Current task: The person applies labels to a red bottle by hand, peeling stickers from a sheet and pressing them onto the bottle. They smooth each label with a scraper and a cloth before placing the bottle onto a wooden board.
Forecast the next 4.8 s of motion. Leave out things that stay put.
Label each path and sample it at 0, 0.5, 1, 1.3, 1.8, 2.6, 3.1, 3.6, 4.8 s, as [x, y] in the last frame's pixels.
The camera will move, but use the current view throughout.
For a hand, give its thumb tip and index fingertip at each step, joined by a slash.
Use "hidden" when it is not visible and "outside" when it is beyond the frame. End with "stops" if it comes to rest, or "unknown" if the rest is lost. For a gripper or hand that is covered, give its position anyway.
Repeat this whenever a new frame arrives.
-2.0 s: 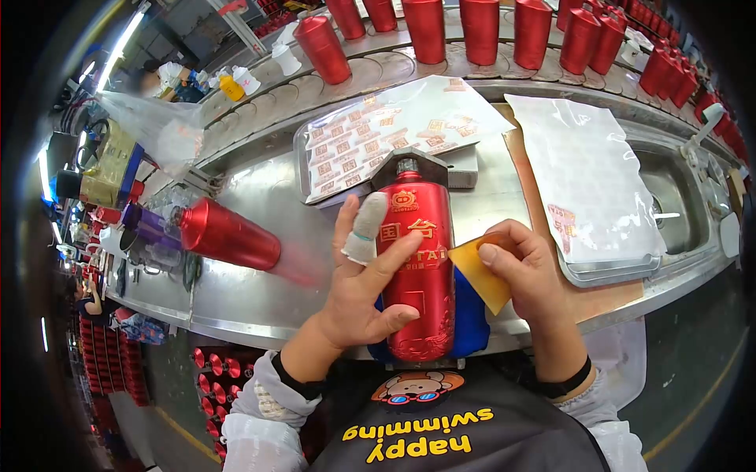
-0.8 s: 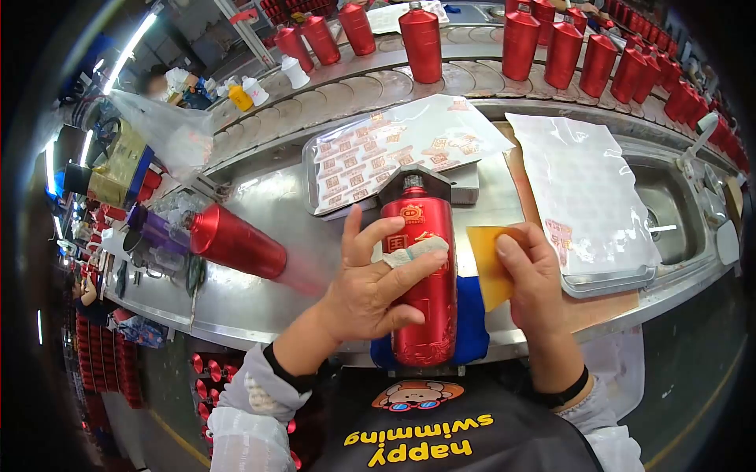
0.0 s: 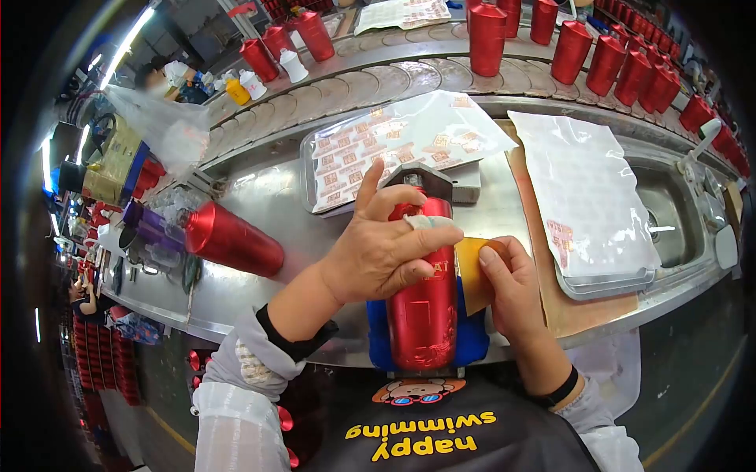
red bottle with gold lettering: [421, 280] [421, 280] [421, 280] [421, 280] [421, 280] [395, 243] [392, 239] [390, 240] [385, 238]
square gold seal label: hidden hidden hidden hidden hidden [406, 258] [389, 258] stops
left hand: [440, 275]/[456, 234] [408, 329]/[402, 254] [389, 348]/[376, 278] [391, 341]/[380, 279] [387, 334]/[379, 278] [351, 280]/[361, 242] [386, 278]/[360, 232] [380, 270]/[358, 230] [392, 265]/[356, 221]
right hand: [484, 250]/[481, 250] [469, 258]/[468, 254] [504, 149]/[474, 145] [484, 110]/[489, 108] [482, 102]/[493, 99] [417, 253]/[428, 245] [396, 261]/[408, 254] [397, 277]/[417, 258] [394, 284]/[418, 256]

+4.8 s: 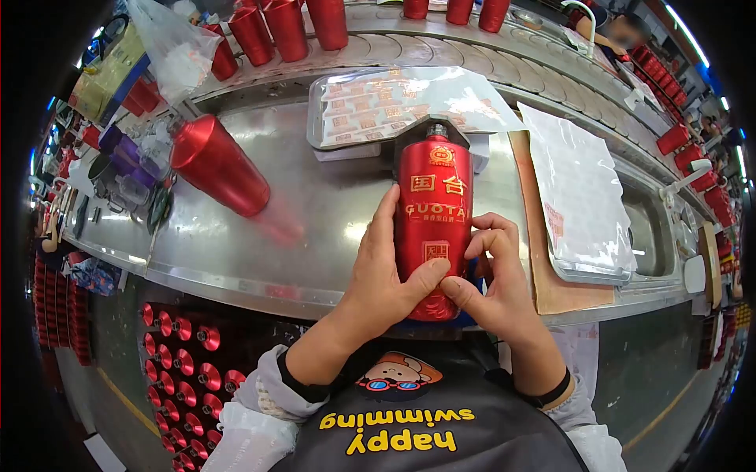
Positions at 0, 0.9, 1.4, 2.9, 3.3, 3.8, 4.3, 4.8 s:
yellow plastic scraper: hidden hidden hidden [500, 266] [475, 266] hidden hidden hidden
clear label with gold seal and small print: hidden hidden hidden hidden hidden hidden [563, 180] [494, 239]
left hand: [445, 263]/[394, 192] [445, 274]/[392, 195] [447, 268]/[394, 197] [444, 283]/[391, 194] [419, 261]/[415, 209] [434, 270]/[440, 255] [423, 263]/[395, 200] [401, 253]/[393, 202]
right hand: [443, 286]/[471, 256] [445, 284]/[470, 249] [458, 266]/[470, 249] [495, 251]/[496, 224] [469, 254]/[464, 230] [469, 272]/[464, 267] [564, 173]/[572, 174] [505, 238]/[515, 231]

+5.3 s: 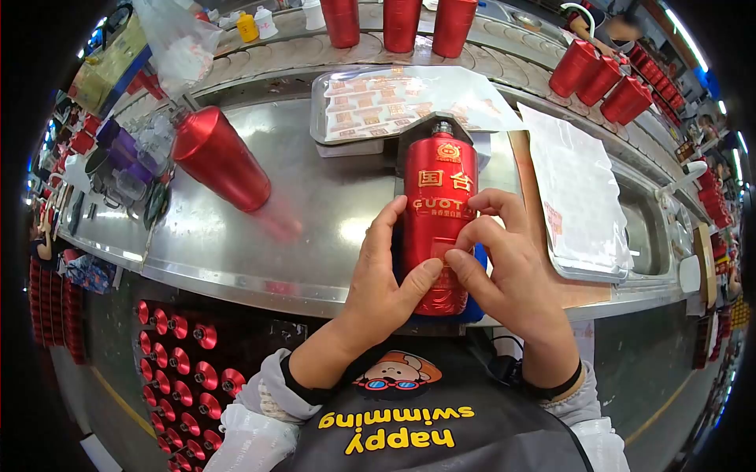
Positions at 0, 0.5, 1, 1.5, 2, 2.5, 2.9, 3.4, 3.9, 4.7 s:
left hand: [437, 263]/[400, 202] [442, 238]/[403, 184] unknown
right hand: [456, 256]/[467, 247] [464, 251]/[472, 250] [464, 251]/[472, 250] [465, 252]/[473, 251] [451, 247]/[473, 243] [467, 236]/[473, 238] [466, 236]/[473, 238] [450, 259]/[475, 242] [494, 242]/[509, 223] [490, 264]/[496, 254]

